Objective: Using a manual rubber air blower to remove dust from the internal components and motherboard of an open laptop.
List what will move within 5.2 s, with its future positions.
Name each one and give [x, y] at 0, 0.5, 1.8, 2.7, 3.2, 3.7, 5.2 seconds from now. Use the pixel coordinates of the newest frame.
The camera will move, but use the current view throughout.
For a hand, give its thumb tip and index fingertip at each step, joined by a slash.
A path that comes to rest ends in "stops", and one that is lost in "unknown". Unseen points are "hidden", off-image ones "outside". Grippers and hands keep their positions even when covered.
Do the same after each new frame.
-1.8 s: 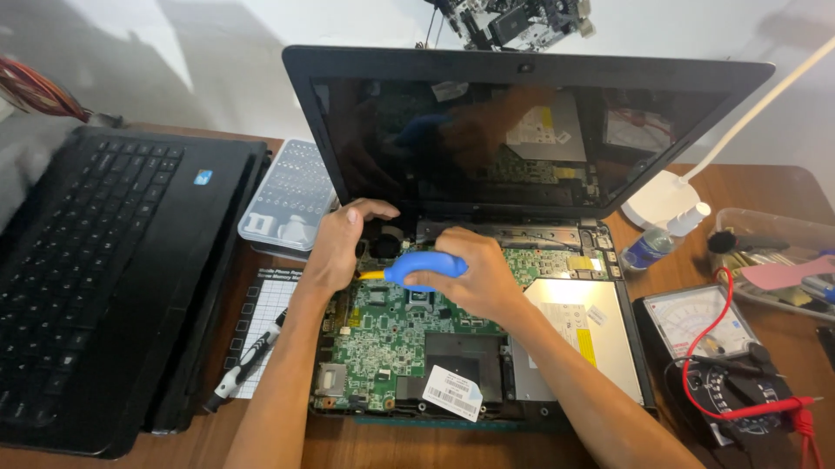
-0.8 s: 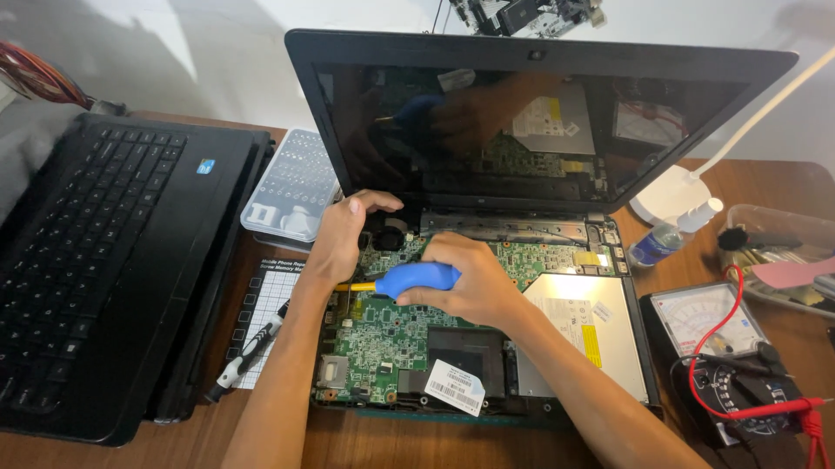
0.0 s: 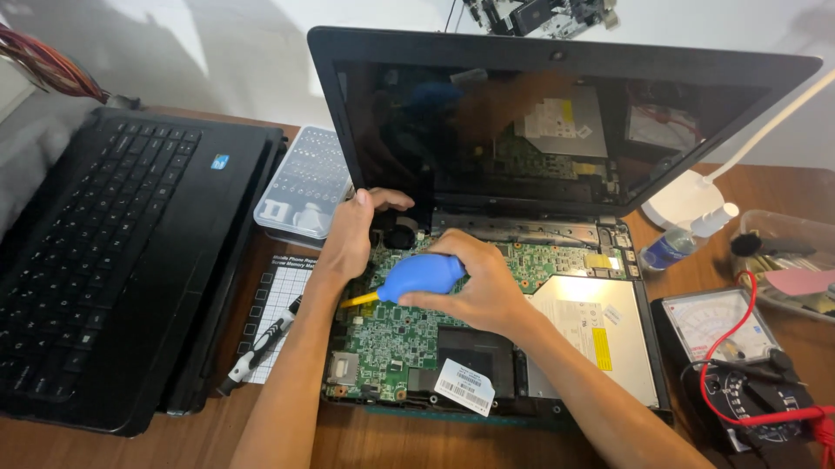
blue rubber air blower with yellow nozzle: [417, 276] [424, 275] [420, 288] [439, 265] [474, 253] [479, 251] [498, 243]
left hand: [360, 183]/[415, 197] [360, 183]/[415, 197] [374, 186]/[417, 199] [384, 190]/[418, 199] [395, 192]/[419, 197] [385, 187]/[418, 197] [393, 193]/[418, 201]
right hand: [405, 300]/[421, 260] [411, 280]/[443, 279] [406, 313]/[412, 269] [420, 294]/[428, 243] [458, 268]/[452, 240] [469, 266]/[466, 242] [492, 220]/[495, 233]

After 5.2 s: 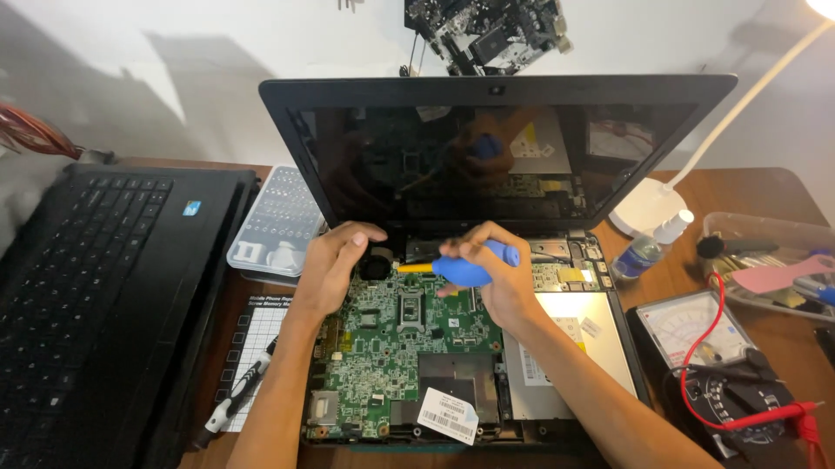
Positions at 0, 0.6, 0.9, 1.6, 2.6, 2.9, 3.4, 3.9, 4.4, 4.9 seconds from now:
blue rubber air blower with yellow nozzle: [467, 267] [468, 263] [465, 273] [470, 269] [475, 273] [489, 269] [474, 265] [476, 267] stops
left hand: [360, 227]/[387, 232] [359, 227]/[385, 244] [362, 228]/[388, 244] [367, 230]/[386, 248] [368, 236]/[382, 271] [369, 236]/[388, 261] [369, 235]/[389, 253] [369, 232]/[387, 248] [370, 237]/[386, 261] [365, 236]/[387, 260]
right hand: [458, 246]/[463, 258] [463, 243]/[467, 254] [454, 259]/[465, 272] [470, 246]/[467, 257] [475, 250]/[476, 263] [496, 239]/[494, 259] [480, 233]/[464, 245] [474, 234]/[471, 255] [464, 253]/[475, 265] [471, 248]/[478, 263]

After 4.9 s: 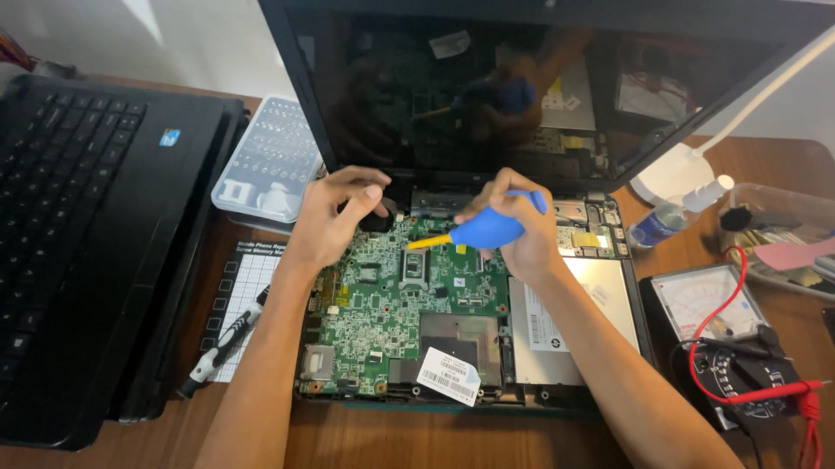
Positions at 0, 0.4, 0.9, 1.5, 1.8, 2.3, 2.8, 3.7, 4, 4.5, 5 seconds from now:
blue rubber air blower with yellow nozzle: [491, 227] [482, 199] [474, 202] [456, 218] [470, 204] [487, 210] [495, 208] [461, 206] [461, 200] [457, 204] [466, 202]
left hand: [371, 177]/[394, 207] [377, 179]/[396, 206] [380, 184]/[391, 201] [382, 181]/[398, 210] [383, 180]/[400, 210] [380, 181]/[395, 212] [387, 178]/[393, 204] [377, 178]/[388, 184] stops
right hand: [490, 199]/[495, 216] [490, 216]/[481, 166] [475, 203]/[465, 161] [446, 218]/[450, 185] [451, 232]/[477, 165] [456, 233]/[499, 221] [463, 210]/[486, 208] [441, 215]/[471, 200] [434, 215]/[474, 187] [433, 226]/[469, 191] [440, 221]/[471, 187]

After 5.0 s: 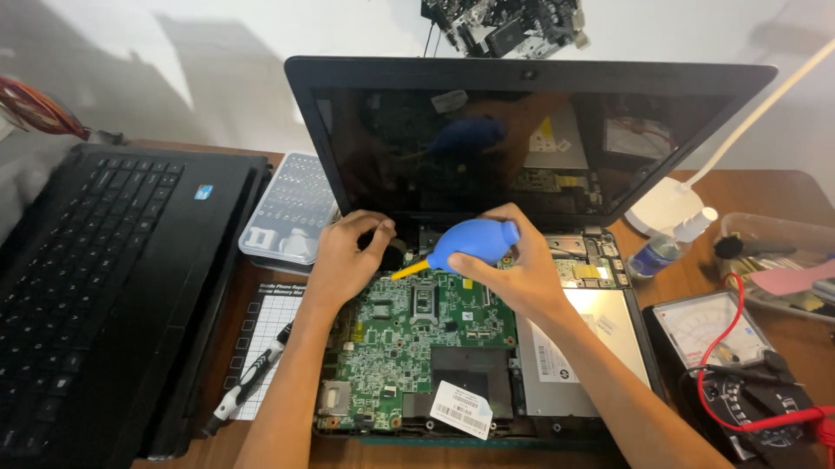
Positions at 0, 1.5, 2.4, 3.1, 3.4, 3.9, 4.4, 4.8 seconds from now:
blue rubber air blower with yellow nozzle: [470, 245] [445, 272] [436, 289] [430, 297] [430, 298] [417, 291] [424, 298] [420, 311]
left hand: [387, 219]/[395, 233] [391, 222]/[395, 235] [387, 231]/[387, 251] [386, 231]/[385, 255] [387, 229]/[390, 250] stops
right hand: [446, 262]/[474, 231] [443, 293]/[447, 253] [436, 306]/[439, 273] [427, 318]/[430, 277] [432, 307]/[437, 289] [418, 323]/[416, 263] [428, 318]/[434, 295] [417, 346]/[419, 276]

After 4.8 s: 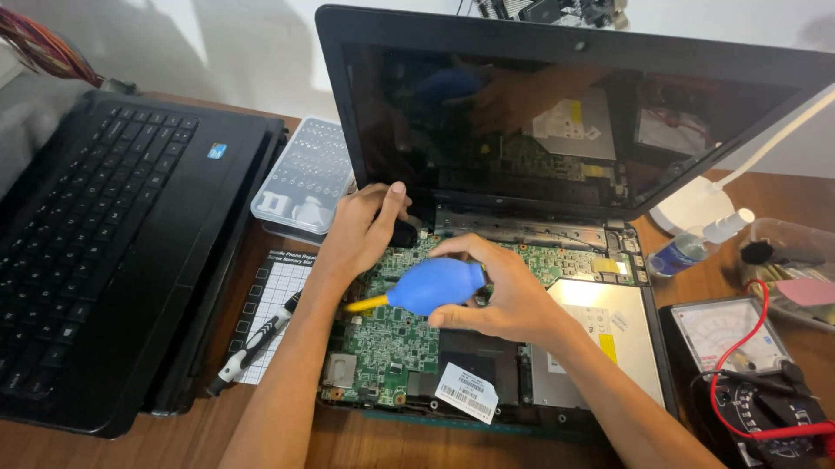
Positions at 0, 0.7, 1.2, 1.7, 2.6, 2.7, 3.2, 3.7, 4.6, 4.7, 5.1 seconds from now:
blue rubber air blower with yellow nozzle: [432, 285] [446, 277] [445, 279] [448, 280] [451, 281] [452, 280] [458, 279] [461, 268] [508, 237] [515, 236] [515, 231]
left hand: [399, 181]/[408, 216] [404, 186]/[411, 213] [403, 188]/[412, 210] [399, 190]/[413, 206] [406, 198]/[408, 213] stops
right hand: [427, 321]/[434, 250] [440, 294]/[449, 263] [439, 289]/[451, 268] [444, 285]/[458, 276] [445, 286]/[453, 271] [446, 276]/[455, 272] [449, 271]/[463, 277] [453, 271]/[461, 253] [502, 219]/[517, 236] [510, 220]/[520, 234] [499, 210]/[507, 198]

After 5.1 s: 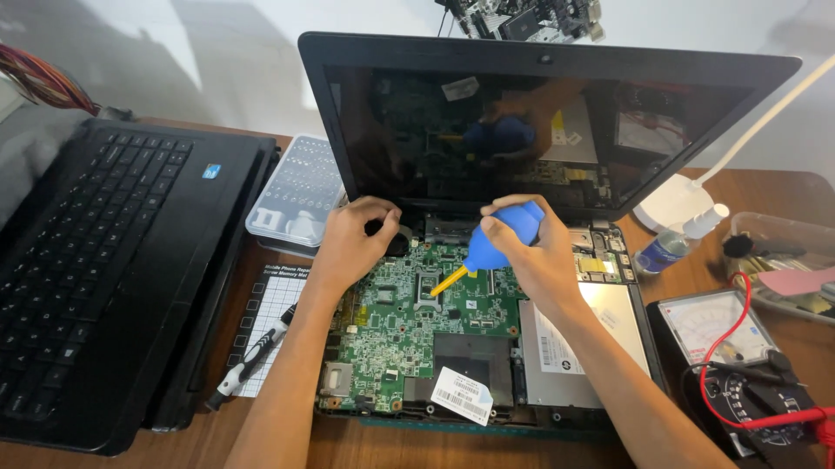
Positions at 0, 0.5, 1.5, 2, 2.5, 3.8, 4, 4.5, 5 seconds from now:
blue rubber air blower with yellow nozzle: [501, 237] [491, 245] [494, 244] [503, 250] [498, 252] [501, 258] [499, 258] [499, 256] [500, 241]
right hand: [484, 218]/[492, 206] [455, 246]/[484, 222] [463, 243]/[491, 219] [481, 234]/[505, 231] [474, 234]/[497, 236] [479, 244]/[497, 231] [478, 248]/[497, 233] [471, 246]/[504, 249] [483, 219]/[509, 235]

